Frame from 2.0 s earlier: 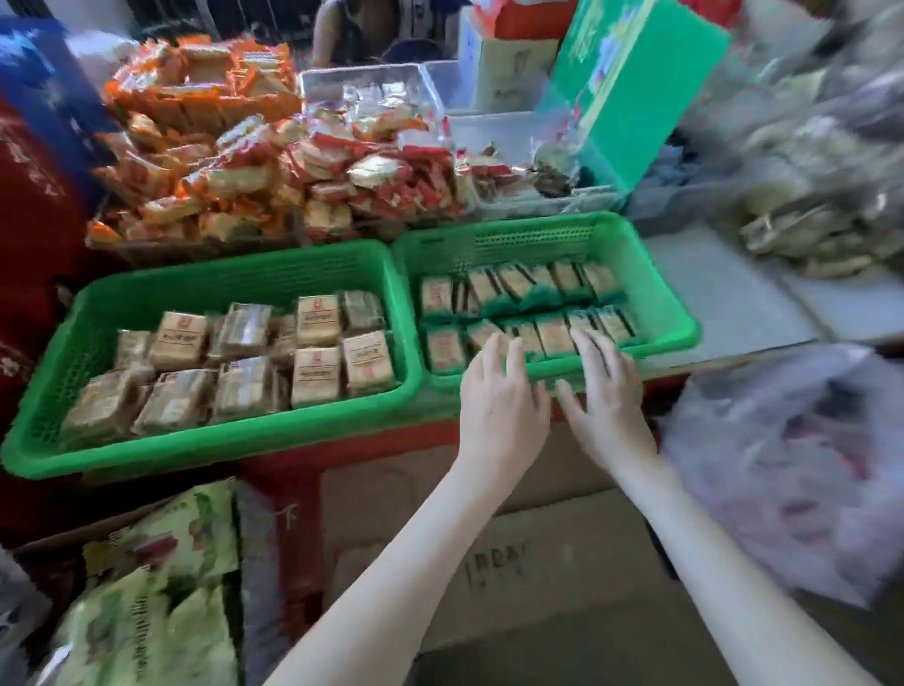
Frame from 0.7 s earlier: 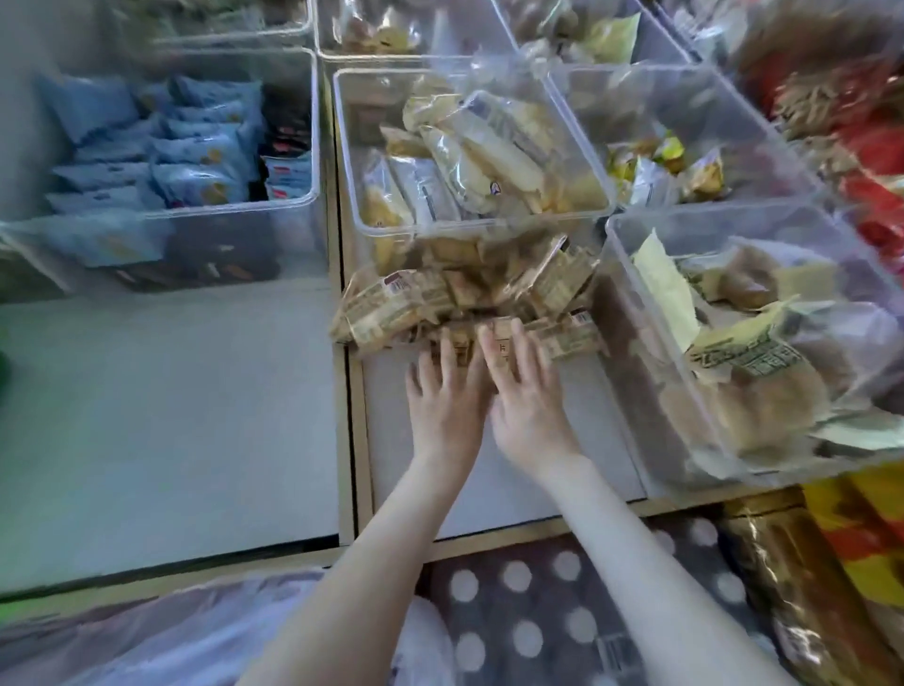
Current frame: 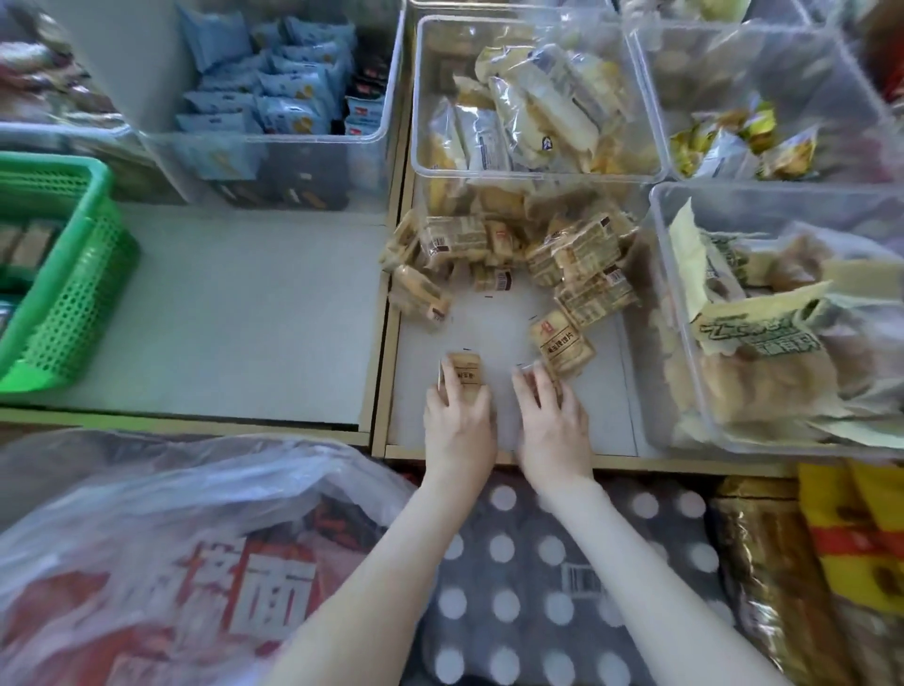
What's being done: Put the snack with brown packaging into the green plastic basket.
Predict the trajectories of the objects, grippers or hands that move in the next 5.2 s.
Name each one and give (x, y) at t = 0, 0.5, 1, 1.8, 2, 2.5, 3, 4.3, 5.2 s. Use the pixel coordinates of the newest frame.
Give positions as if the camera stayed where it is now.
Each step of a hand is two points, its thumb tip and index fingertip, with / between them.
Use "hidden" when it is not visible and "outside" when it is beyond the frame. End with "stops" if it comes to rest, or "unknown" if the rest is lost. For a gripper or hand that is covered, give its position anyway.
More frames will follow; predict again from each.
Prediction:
brown wrapped snack pack: (463, 372) (341, 438) outside outside outside outside outside outside outside
brown wrapped snack pack: (534, 376) (421, 439) outside outside outside outside outside outside outside
left hand: (477, 432)/(481, 418) (356, 504)/(363, 447) outside outside outside outside outside outside (342, 407)/(369, 347)
right hand: (533, 437)/(520, 377) (420, 475)/(417, 405) outside outside outside outside outside outside (458, 505)/(501, 449)

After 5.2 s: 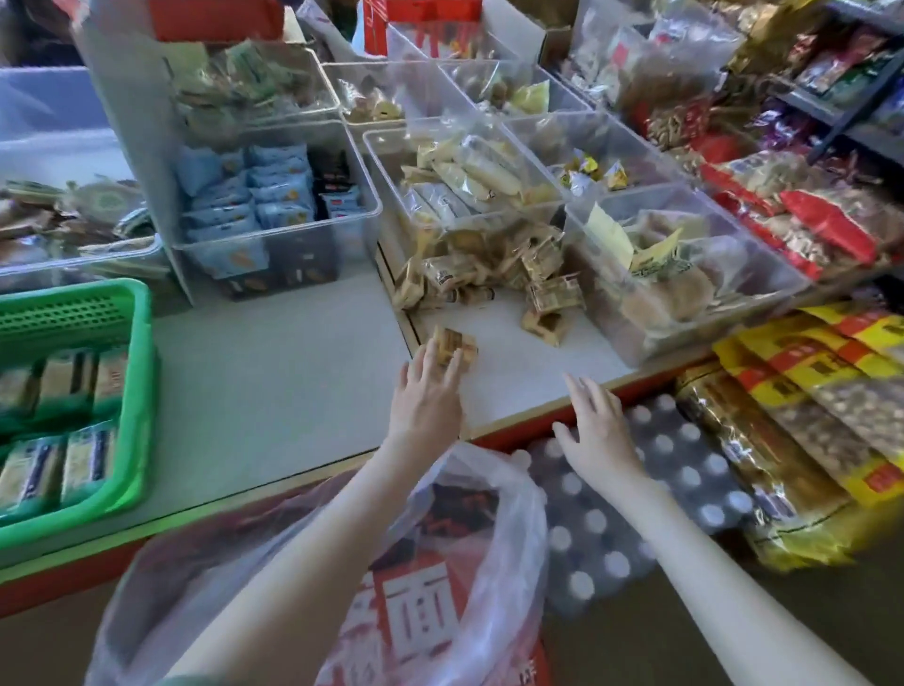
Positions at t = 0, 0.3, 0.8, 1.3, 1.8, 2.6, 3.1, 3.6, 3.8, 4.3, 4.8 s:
brown wrapped snack pack: (452, 347) (464, 345) (479, 360) (319, 516) outside outside outside outside outside outside outside
brown wrapped snack pack: (544, 325) (545, 312) (546, 337) (388, 454) outside outside outside outside outside outside outside
left hand: (451, 389)/(456, 339) (452, 368)/(459, 326) (484, 399)/(459, 372) (357, 535)/(283, 532) outside unknown
right hand: (559, 421)/(568, 373) (541, 348)/(539, 307) (547, 356)/(534, 324) (403, 500)/(370, 441) outside outside outside outside outside outside outside

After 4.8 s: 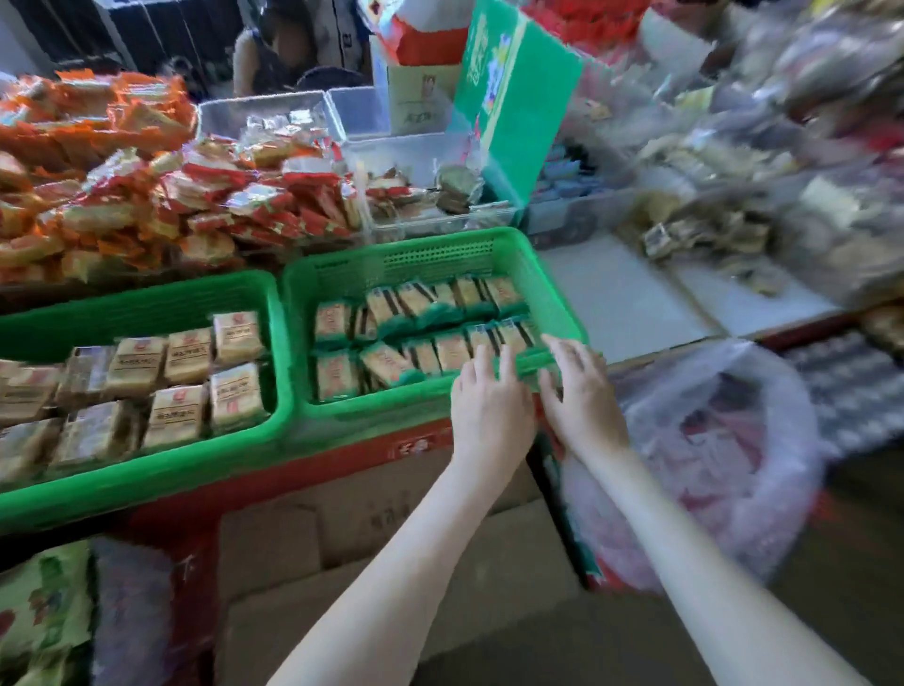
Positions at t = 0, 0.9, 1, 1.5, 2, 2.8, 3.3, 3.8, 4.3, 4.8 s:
brown wrapped snack pack: (696, 262) (696, 262) (696, 262) (677, 309) (695, 335) (398, 565) (170, 510) outside (36, 364) (198, 333)
brown wrapped snack pack: (776, 272) (776, 272) (767, 283) (776, 285) (857, 318) (573, 582) (256, 494) (117, 380) (56, 312) (205, 315)
left hand: (520, 413)/(504, 375) (748, 294)/(745, 267) (740, 285)/(743, 262) (736, 296)/(746, 273) (821, 331)/(827, 300) (564, 656)/(510, 617) (187, 585)/(120, 546) outside outside (94, 343)/(73, 297)
right hand: (546, 371)/(546, 344) (792, 297)/(796, 263) (772, 295)/(767, 265) (782, 305)/(770, 274) (847, 343)/(851, 297) (573, 614)/(539, 527) (255, 524)/(237, 432) (114, 402)/(124, 336) (107, 330)/(57, 283) (223, 315)/(218, 301)

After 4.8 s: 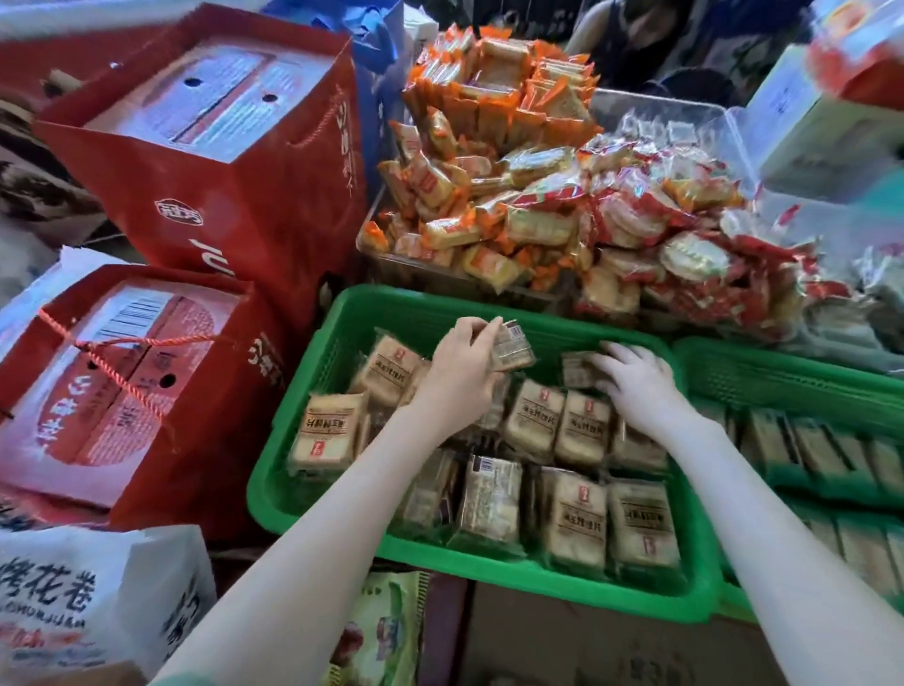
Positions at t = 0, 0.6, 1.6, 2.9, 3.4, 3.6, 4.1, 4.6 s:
brown wrapped snack pack: (508, 347) (560, 361) hidden hidden hidden hidden hidden hidden
brown wrapped snack pack: hidden hidden hidden outside outside outside outside (570, 437)
brown wrapped snack pack: hidden hidden hidden outside outside outside outside (765, 546)
left hand: (492, 370)/(490, 311) (568, 370)/(565, 333) outside outside outside outside outside (581, 505)/(573, 414)
right hand: (599, 377)/(588, 352) (634, 411)/(634, 371) outside outside outside outside outside (696, 533)/(713, 457)

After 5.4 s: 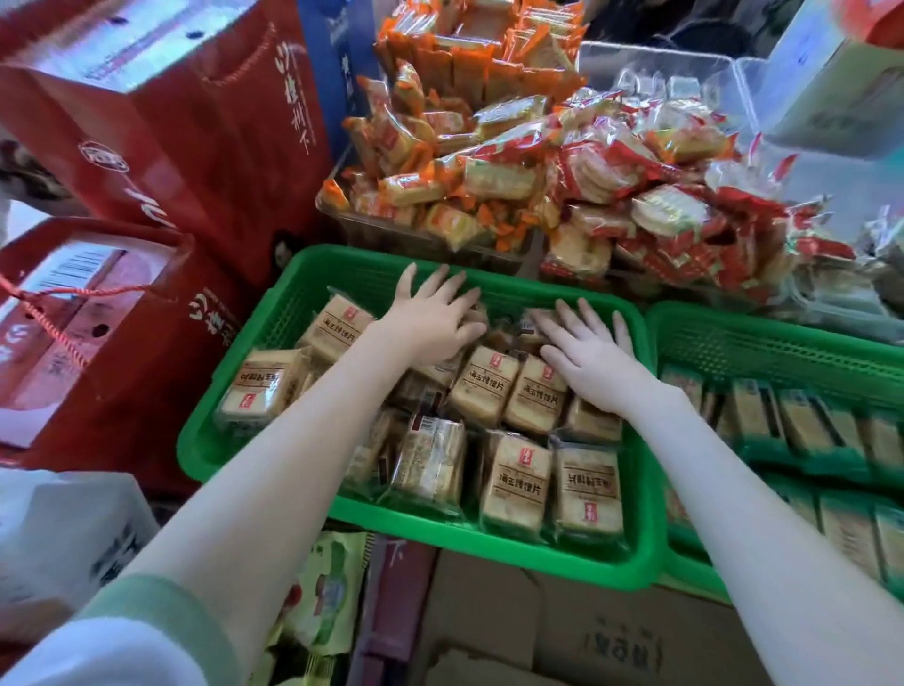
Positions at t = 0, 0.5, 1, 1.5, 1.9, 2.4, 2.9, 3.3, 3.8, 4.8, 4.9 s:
brown wrapped snack pack: outside outside outside outside outside outside outside outside (474, 537) (448, 356) (448, 356)
brown wrapped snack pack: outside outside outside outside outside outside outside outside (659, 584) (546, 388) (546, 388)
left hand: (480, 317)/(475, 282) (850, 519)/(837, 440) outside outside outside outside outside outside (501, 618)/(501, 538) (578, 447)/(562, 375) (675, 499)/(672, 424)
right hand: (546, 340)/(537, 306) (902, 525)/(896, 462) outside outside outside outside outside outside (624, 634)/(680, 534) (637, 448)/(655, 374) (731, 483)/(756, 413)

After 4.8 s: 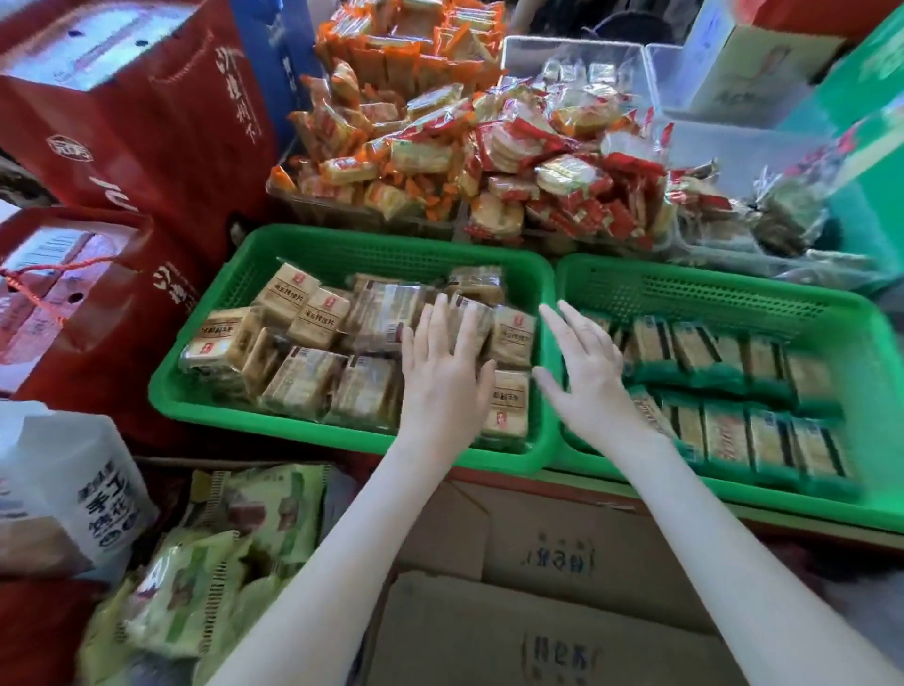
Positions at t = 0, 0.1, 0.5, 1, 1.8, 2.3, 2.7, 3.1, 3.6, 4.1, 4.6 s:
brown wrapped snack pack: outside outside outside outside outside outside outside (667, 548) (272, 305) (317, 285) (352, 292)
brown wrapped snack pack: outside outside outside outside outside outside outside (810, 566) (394, 350) (417, 312) (439, 339)
left hand: (486, 367)/(469, 308) (562, 399)/(553, 337) outside outside outside outside outside (683, 600)/(687, 523) (300, 348)/(295, 300) (343, 304)/(333, 265) (409, 326)/(414, 286)
right hand: (533, 364)/(542, 302) (605, 383)/(620, 325) outside outside outside outside outside (767, 595)/(795, 525) (374, 380)/(381, 306) (405, 346)/(423, 274) (528, 365)/(534, 296)

